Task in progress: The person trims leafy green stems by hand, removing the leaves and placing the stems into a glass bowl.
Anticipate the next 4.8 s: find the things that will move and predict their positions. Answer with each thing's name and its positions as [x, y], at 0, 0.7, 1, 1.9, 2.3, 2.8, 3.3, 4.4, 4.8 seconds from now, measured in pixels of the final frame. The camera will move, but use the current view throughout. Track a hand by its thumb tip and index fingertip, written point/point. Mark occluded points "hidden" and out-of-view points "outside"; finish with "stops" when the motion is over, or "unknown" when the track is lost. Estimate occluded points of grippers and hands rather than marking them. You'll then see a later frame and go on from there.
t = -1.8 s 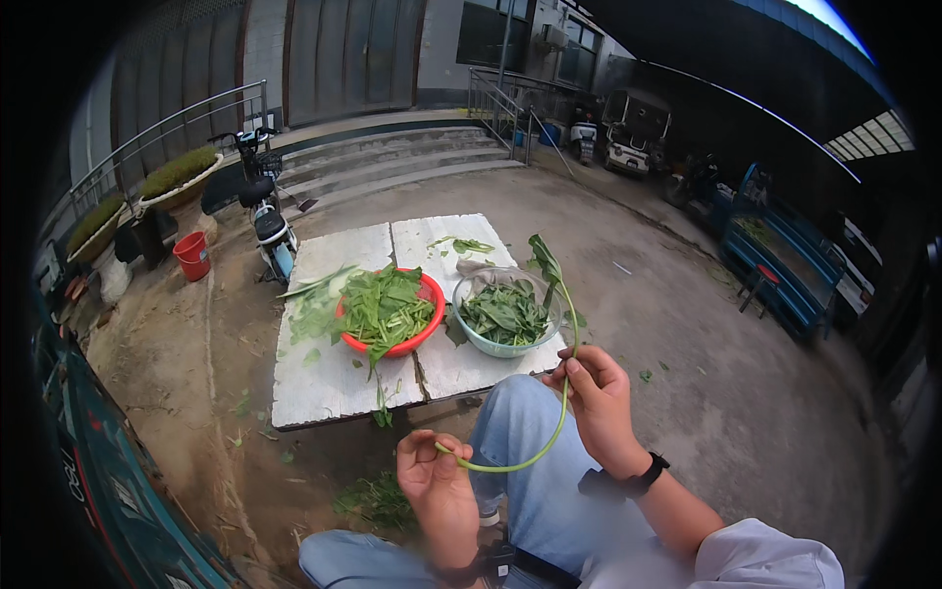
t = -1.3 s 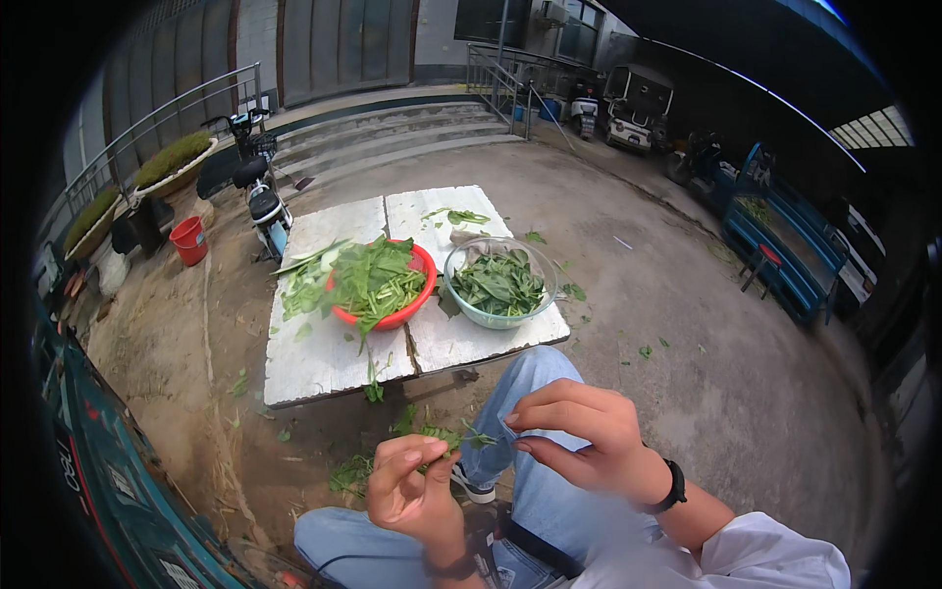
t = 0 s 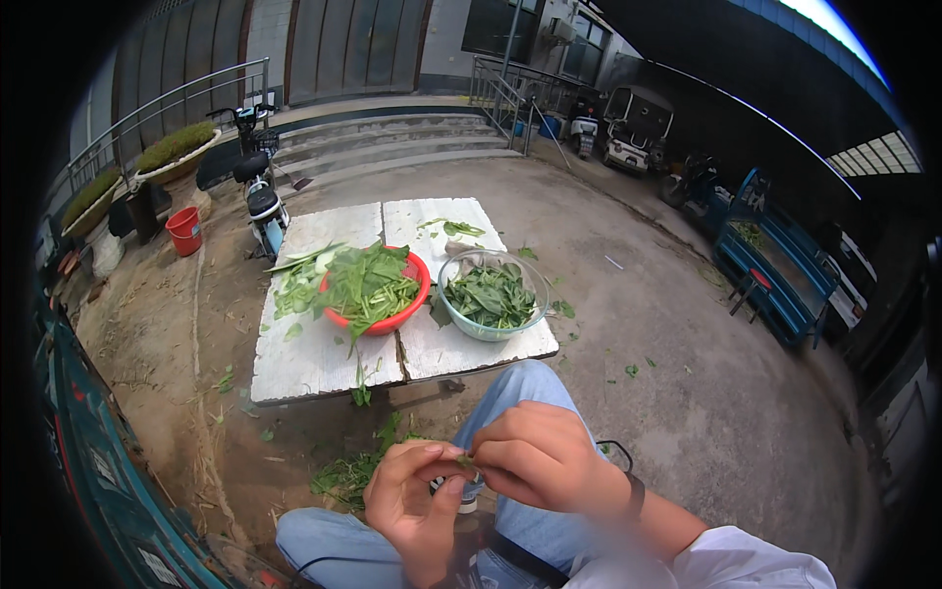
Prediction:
long leafy green stem: [465, 461] [443, 471] [426, 471] [350, 475] [353, 477] [374, 462] [390, 462] [395, 449] [389, 453]
left hand: [462, 468]/[441, 452] [403, 463]/[402, 450] [368, 461]/[365, 453] [277, 476]/[272, 462] [305, 475]/[290, 460] [359, 468]/[337, 459] [390, 463]/[372, 459] [393, 459]/[380, 445] [391, 460]/[376, 448]
right hand: [481, 469]/[481, 450] [489, 476]/[484, 459] [490, 473]/[490, 460] [601, 336]/[608, 332] [458, 398]/[454, 387] [384, 469]/[376, 450] [406, 467]/[400, 452] [406, 456]/[407, 441] [402, 461]/[401, 446]

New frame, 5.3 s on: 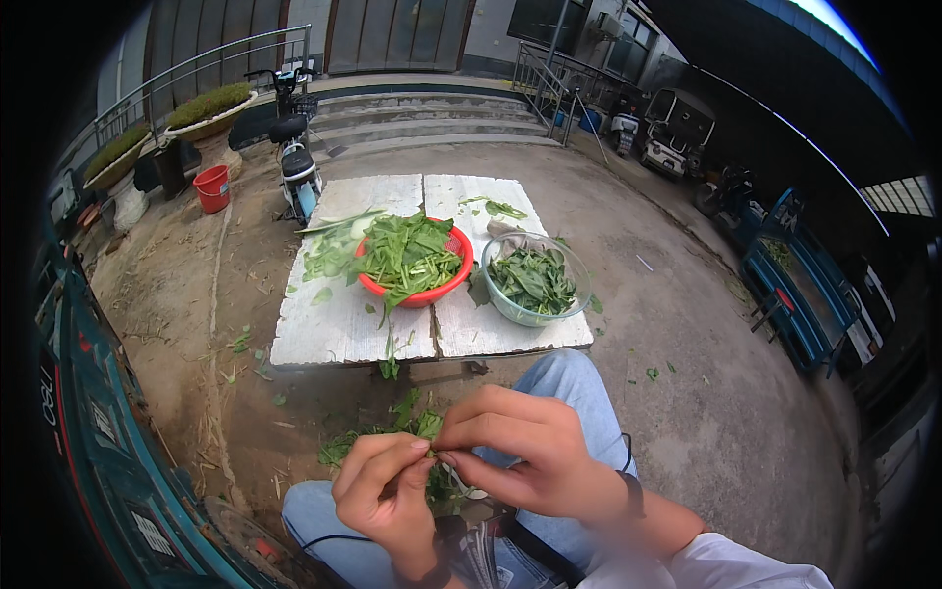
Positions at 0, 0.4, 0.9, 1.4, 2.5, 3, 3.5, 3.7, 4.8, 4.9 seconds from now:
long leafy green stem: [433, 449] [440, 462] [446, 462] [442, 468] [441, 470] [417, 466] [378, 479] [391, 450] [485, 448] [487, 456]
left hand: [437, 447]/[419, 441] [450, 463]/[426, 453] [454, 466]/[434, 455] [450, 463]/[431, 456] [441, 467]/[422, 460] [385, 469]/[372, 463] [339, 477]/[329, 470] [370, 452]/[358, 444] [482, 450]/[466, 443] [493, 461]/[472, 451]
right hand: [456, 457]/[447, 441] [460, 472]/[457, 453] [468, 465]/[468, 455] [465, 477]/[461, 459] [464, 471]/[468, 458] [484, 454]/[487, 440] [473, 407]/[468, 401] [446, 421]/[425, 409] [492, 457]/[493, 441] [496, 460]/[492, 452]

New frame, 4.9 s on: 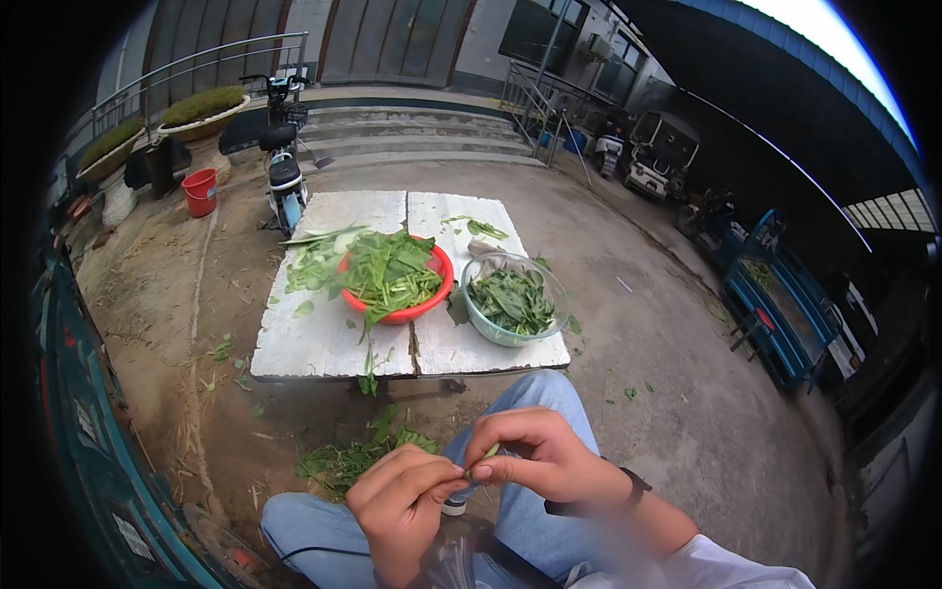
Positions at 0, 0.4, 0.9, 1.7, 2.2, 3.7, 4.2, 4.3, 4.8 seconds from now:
long leafy green stem: [467, 471] [463, 472] [469, 478] [450, 479] [449, 461] [423, 488] [409, 491] [405, 492] [349, 489]
left hand: [472, 476]/[452, 466] [466, 474]/[447, 465] [473, 476]/[453, 466] [465, 473]/[450, 464] [458, 457]/[442, 451] [418, 501]/[396, 488] [354, 511]/[346, 503] [335, 513]/[338, 507] [258, 524]/[250, 509]
right hand: [475, 476]/[471, 468] [471, 479]/[461, 456] [485, 481]/[480, 465] [565, 336]/[560, 330] [476, 458]/[469, 445] [482, 458]/[482, 455] [518, 433]/[517, 431] [523, 426]/[522, 425] [535, 397]/[535, 403]

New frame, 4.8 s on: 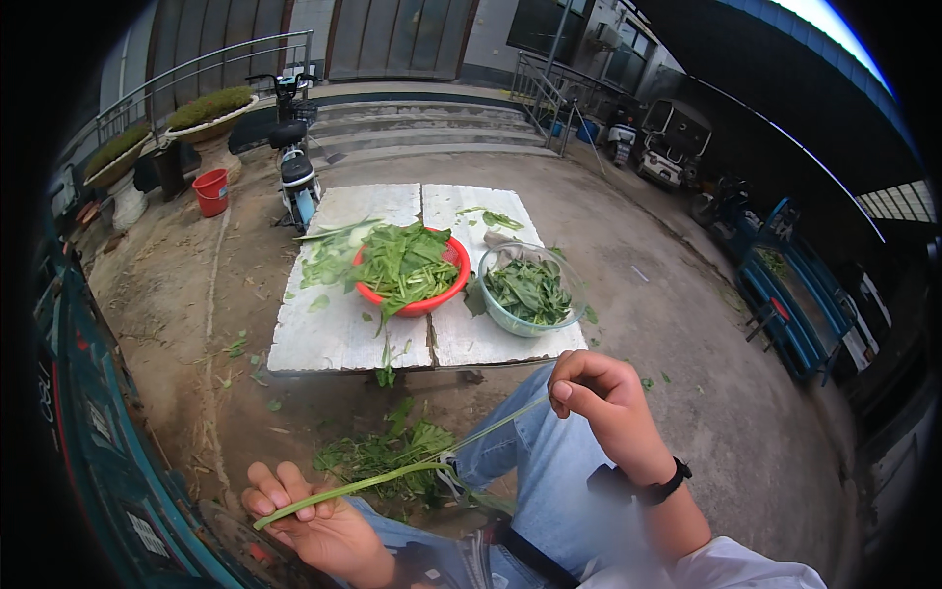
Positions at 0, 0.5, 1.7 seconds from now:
long leafy green stem: [368, 482] [304, 482] [477, 441]
left hand: [276, 517]/[268, 503] [237, 524]/[228, 513] [470, 450]/[455, 439]
right hand: [555, 387]/[555, 393] [505, 355]/[511, 357] [516, 440]/[507, 423]

